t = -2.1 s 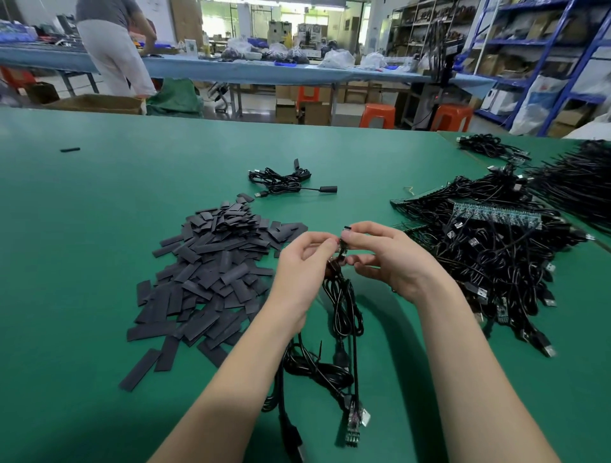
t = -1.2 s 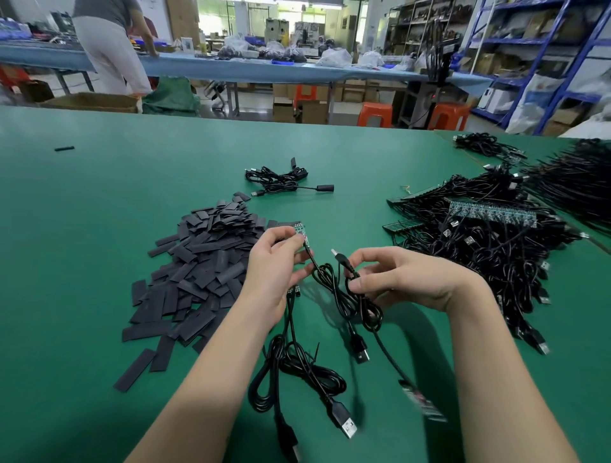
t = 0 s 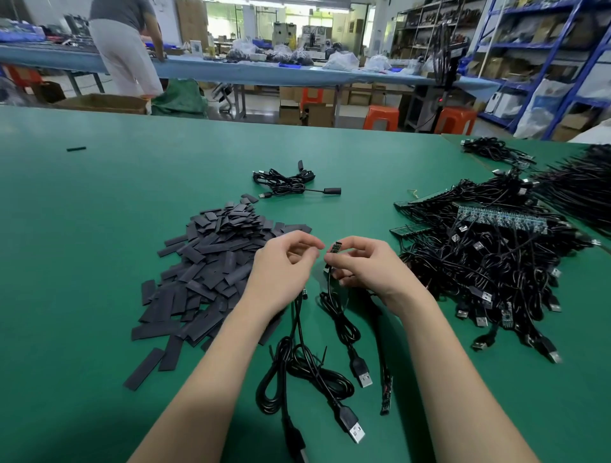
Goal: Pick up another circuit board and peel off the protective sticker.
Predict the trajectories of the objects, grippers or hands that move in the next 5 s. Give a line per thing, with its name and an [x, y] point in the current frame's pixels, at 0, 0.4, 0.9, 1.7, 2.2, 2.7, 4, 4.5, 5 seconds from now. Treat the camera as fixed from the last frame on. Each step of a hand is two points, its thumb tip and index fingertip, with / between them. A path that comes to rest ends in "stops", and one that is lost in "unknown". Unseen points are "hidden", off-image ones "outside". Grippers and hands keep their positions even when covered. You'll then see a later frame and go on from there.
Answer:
black USB cable with circuit board: [339, 318] [339, 321] [339, 321] [338, 320] [336, 329] [338, 328] [326, 283] [326, 310] [316, 307]
flat dark heat-shrink sleeve: hidden hidden hidden hidden hidden hidden [338, 228] [337, 241] [337, 240]
left hand: [312, 249]/[325, 248] [300, 260]/[305, 249] [304, 264]/[313, 259] [309, 228]/[311, 237] [302, 235]/[292, 235] [301, 244]/[301, 232] [307, 225]/[305, 221] [331, 244]/[324, 237] [329, 255]/[333, 244]
right hand: [322, 259]/[332, 253] [324, 259]/[332, 255] [323, 258]/[330, 257] [328, 256]/[328, 252] [315, 276]/[314, 266] [296, 286]/[308, 279] [343, 236]/[343, 227] [338, 259]/[341, 249] [332, 249]/[339, 243]

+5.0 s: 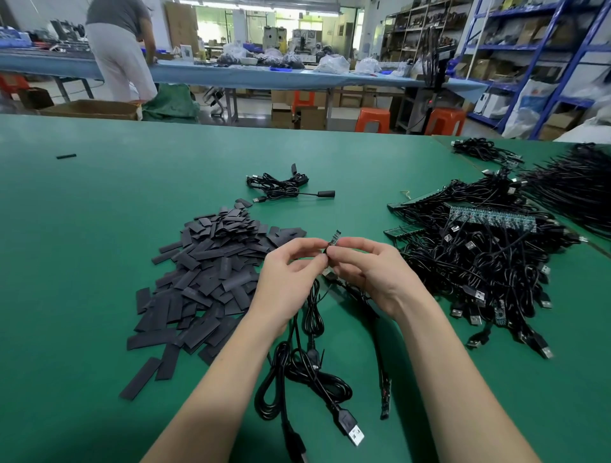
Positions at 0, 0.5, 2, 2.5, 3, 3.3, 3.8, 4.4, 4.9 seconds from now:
flat dark heat-shrink sleeve: [332, 243] [351, 224] [360, 233] [355, 232] [354, 230] [352, 230] [353, 231] [349, 231] [344, 233]
left hand: [325, 258]/[328, 247] [325, 253]/[329, 243] [328, 259]/[335, 250] [326, 256]/[333, 250] [327, 253]/[331, 249] [329, 255]/[333, 250] [327, 254]/[330, 250] [333, 248]/[333, 238] [329, 252]/[327, 246]
right hand: [327, 252]/[333, 246] [345, 233]/[344, 226] [358, 241]/[353, 231] [352, 239]/[349, 231] [350, 232]/[346, 230] [349, 234]/[344, 231] [349, 236]/[343, 233] [345, 234]/[340, 233] [342, 237]/[333, 237]

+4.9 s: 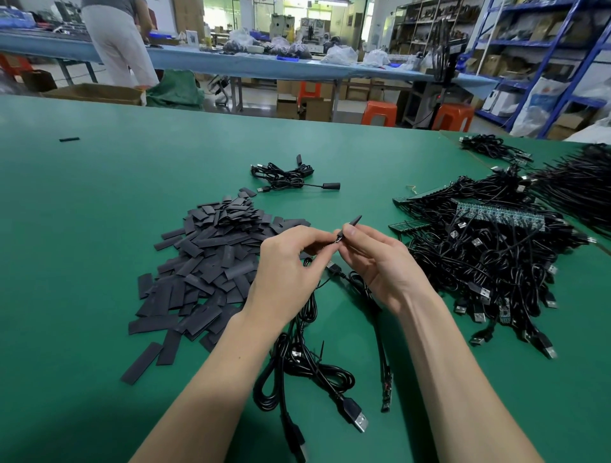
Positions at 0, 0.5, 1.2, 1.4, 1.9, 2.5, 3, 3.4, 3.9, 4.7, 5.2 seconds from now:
black USB cable with circuit board: [307, 307] [309, 307] [308, 309] [308, 309] [310, 305] [310, 305] [309, 301] [308, 306] [314, 301] [318, 295] [317, 296]
flat dark heat-shrink sleeve: [350, 225] [353, 226] [354, 229] [356, 232] [357, 225] [355, 225] [351, 226] [346, 227] [348, 232] [340, 227] [338, 233]
left hand: [334, 244]/[333, 238] [338, 246]/[336, 242] [334, 249]/[334, 246] [335, 250]/[334, 247] [336, 244]/[337, 241] [333, 246]/[334, 243] [333, 242]/[333, 240] [328, 247]/[325, 248] stops
right hand: [348, 229]/[339, 229] [350, 230]/[343, 230] [350, 237]/[344, 234] [351, 240]/[344, 237] [352, 228]/[348, 221] [350, 228]/[345, 224] [346, 229]/[343, 226] [341, 234]/[335, 232] [343, 237]/[338, 236] [335, 227]/[340, 208] [337, 227]/[338, 217]

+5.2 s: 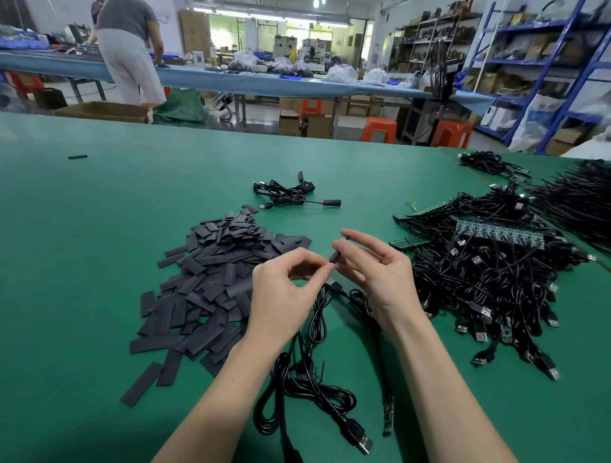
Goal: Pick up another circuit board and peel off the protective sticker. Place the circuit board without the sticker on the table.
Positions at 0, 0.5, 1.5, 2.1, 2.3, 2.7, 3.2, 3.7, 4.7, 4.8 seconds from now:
black USB cable with circuit board: [318, 315] [318, 317] [315, 314] [316, 312] [319, 311] [321, 313] [320, 311] [312, 211] [296, 205] [296, 205]
flat dark heat-shrink sleeve: [339, 251] [339, 250] [335, 249] [330, 248] [331, 247] [332, 252] [337, 249] [353, 199] [334, 197] [334, 197]
left hand: [331, 265]/[330, 268] [330, 266]/[330, 269] [328, 264]/[326, 268] [321, 265]/[319, 267] [320, 265]/[320, 268] [323, 266]/[321, 269] [334, 286]/[331, 281] [327, 217]/[327, 210] [288, 258]/[305, 257] [279, 257]/[300, 258]
right hand: [337, 246]/[339, 236] [339, 245]/[341, 234] [335, 243]/[337, 231] [329, 240]/[339, 220] [328, 241]/[335, 223] [331, 240]/[334, 230] [339, 236]/[341, 228] [359, 238]/[357, 238] [322, 277]/[320, 278] [301, 290]/[306, 286]

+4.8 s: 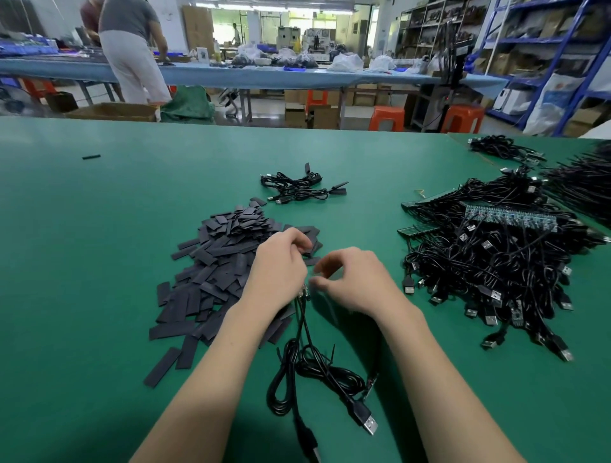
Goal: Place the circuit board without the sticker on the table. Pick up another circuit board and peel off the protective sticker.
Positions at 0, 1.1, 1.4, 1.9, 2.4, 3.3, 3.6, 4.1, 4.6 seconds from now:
black USB cable with circuit board: [284, 378] [300, 353] [299, 354] [300, 352] [300, 349] [292, 337] stops
black USB cable with circuit board: [329, 372] [332, 364] [332, 365] [332, 364] [324, 352] stops
flat dark heat-shrink sleeve: hidden hidden hidden hidden hidden hidden [349, 263] [361, 225] [366, 221]
left hand: [288, 246]/[308, 247] [327, 243]/[331, 241] [326, 244]/[334, 242] [322, 245]/[326, 243] [322, 239]/[325, 245] [316, 245]/[312, 238] [326, 251]/[323, 239] [333, 253]/[337, 241] [333, 255]/[333, 249]
right hand: [310, 278]/[314, 274] [332, 241]/[329, 240] [332, 241]/[328, 242] [333, 237]/[333, 237] [330, 239]/[333, 239] [320, 279]/[321, 274] [339, 244]/[347, 249] [355, 230]/[354, 221] [362, 227]/[360, 218]

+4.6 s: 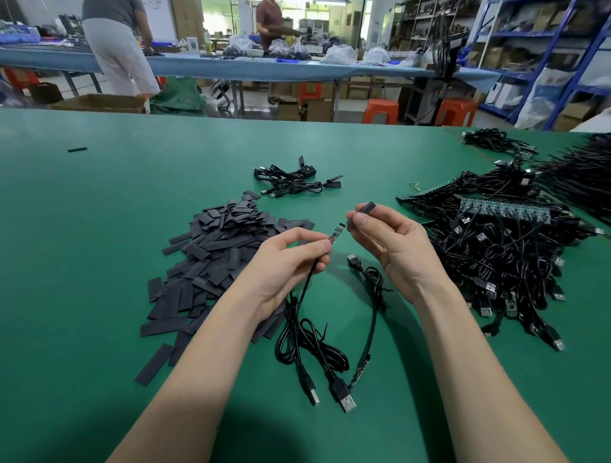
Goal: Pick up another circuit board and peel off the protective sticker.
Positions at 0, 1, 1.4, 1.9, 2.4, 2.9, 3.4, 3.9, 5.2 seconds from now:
black USB cable with circuit board: [288, 332] [286, 335] [288, 322] [286, 323] [286, 324] [284, 326] [286, 319] [285, 320] [282, 326]
flat dark heat-shrink sleeve: [362, 213] [345, 233] [353, 224] [347, 226] [340, 231] [337, 235] [333, 229] [325, 226] [321, 230]
left hand: [329, 248]/[329, 242] [329, 252]/[330, 245] [331, 251]/[328, 245] [329, 248]/[330, 243] [330, 249]/[324, 242] [329, 254]/[320, 247] [322, 245]/[318, 240] [318, 248]/[312, 240] [313, 252]/[309, 244]
right hand: [358, 219]/[355, 210] [344, 240]/[339, 229] [349, 227]/[346, 221] [347, 226]/[343, 223] [338, 233]/[332, 230] [333, 240]/[328, 239] [329, 233]/[324, 233] [326, 227]/[326, 208] [319, 231]/[323, 212]

